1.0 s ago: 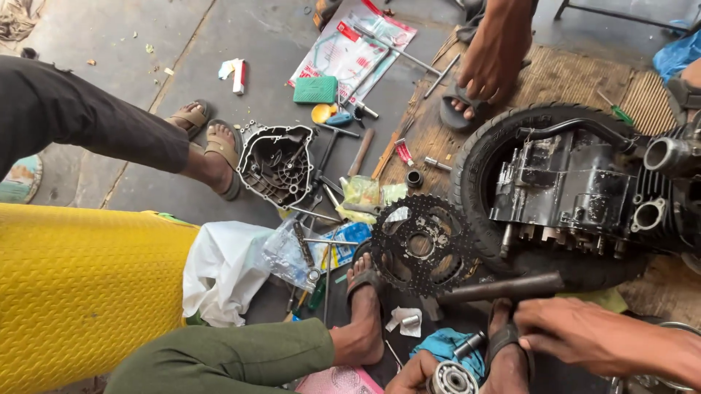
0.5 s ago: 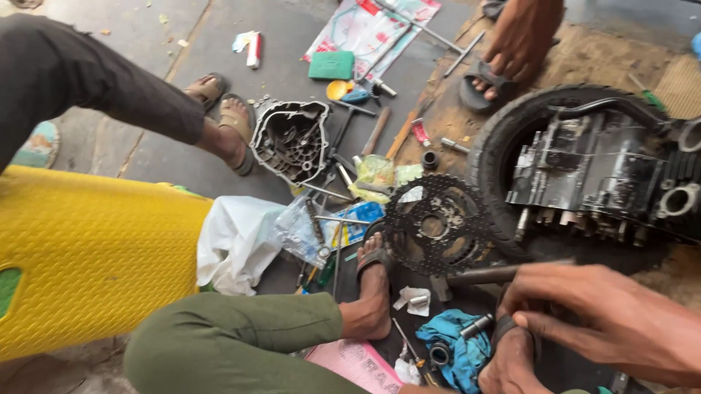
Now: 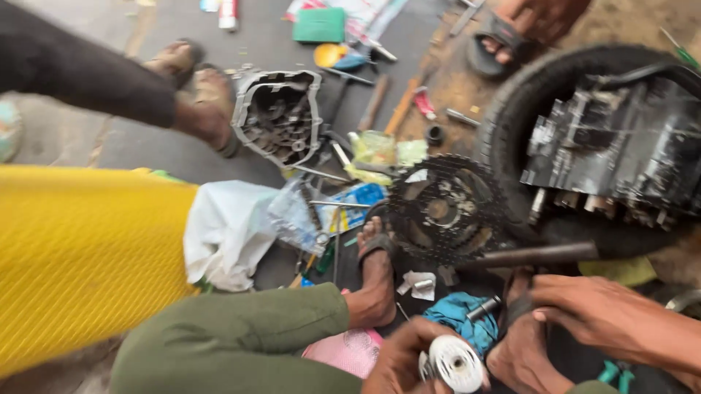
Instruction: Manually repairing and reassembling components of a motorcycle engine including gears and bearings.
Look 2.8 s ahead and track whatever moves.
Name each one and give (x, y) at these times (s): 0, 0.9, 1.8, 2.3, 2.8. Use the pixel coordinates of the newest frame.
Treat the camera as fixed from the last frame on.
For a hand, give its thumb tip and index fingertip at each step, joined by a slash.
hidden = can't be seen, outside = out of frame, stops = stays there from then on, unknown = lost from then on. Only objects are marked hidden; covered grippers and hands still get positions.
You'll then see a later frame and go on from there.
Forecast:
metal camshaft with ball bearing: (453, 364) outside outside outside outside
blue cloth rag: (462, 317) outside outside outside outside
left hand: (449, 378)/(449, 349) outside outside outside outside
right hand: (546, 321)/(538, 304) outside outside outside outside

